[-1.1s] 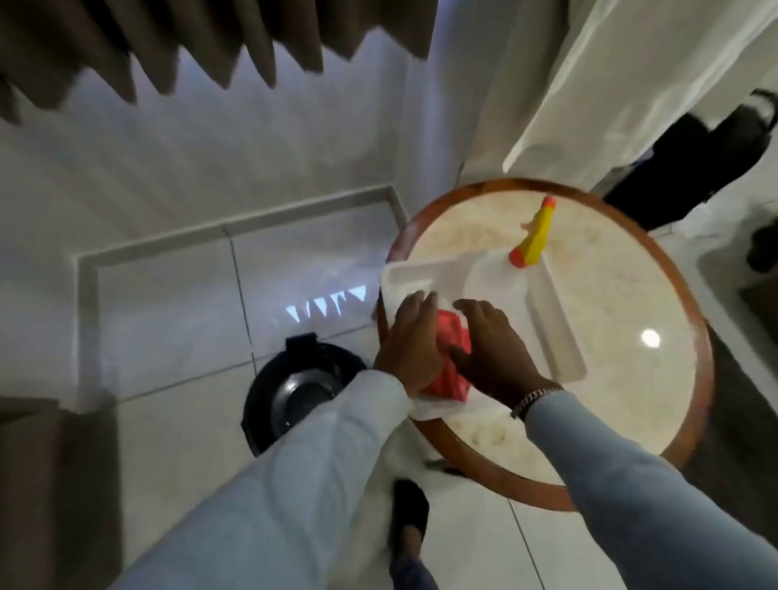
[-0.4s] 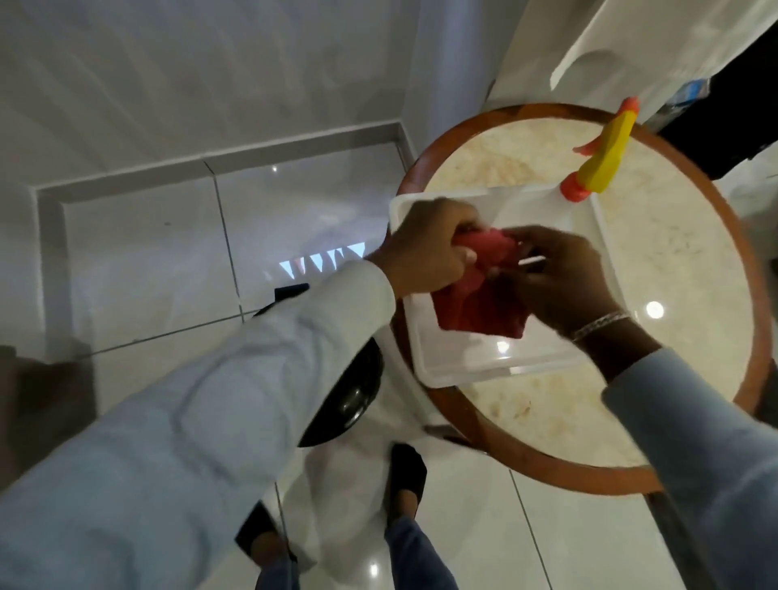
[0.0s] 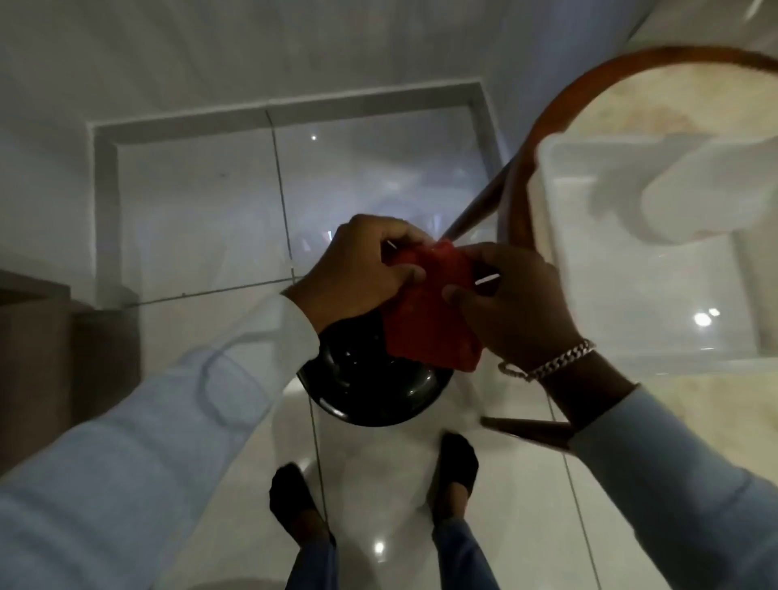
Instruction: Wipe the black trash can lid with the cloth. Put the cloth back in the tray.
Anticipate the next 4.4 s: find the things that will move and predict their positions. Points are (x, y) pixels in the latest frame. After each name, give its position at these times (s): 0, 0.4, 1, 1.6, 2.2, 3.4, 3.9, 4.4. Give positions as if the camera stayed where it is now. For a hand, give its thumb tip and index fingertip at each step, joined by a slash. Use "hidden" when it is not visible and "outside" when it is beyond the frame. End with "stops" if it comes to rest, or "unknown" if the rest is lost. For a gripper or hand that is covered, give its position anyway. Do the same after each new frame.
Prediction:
red cloth: (433, 305) (384, 328) (374, 316) (374, 329) (381, 330) (401, 331) (374, 270) (389, 311)
left hand: (422, 271)/(433, 243) (334, 314)/(328, 286) (327, 333)/(321, 301) (325, 329)/(320, 305) (333, 330)/(319, 299) (330, 329)/(324, 301) (330, 330)/(324, 301) (365, 308)/(389, 312)
right hand: (445, 291)/(444, 261) (396, 324)/(411, 297) (358, 335)/(369, 307) (355, 344)/(365, 318) (363, 352)/(370, 324) (385, 349)/(390, 320) (368, 270)/(376, 242) (385, 327)/(385, 292)

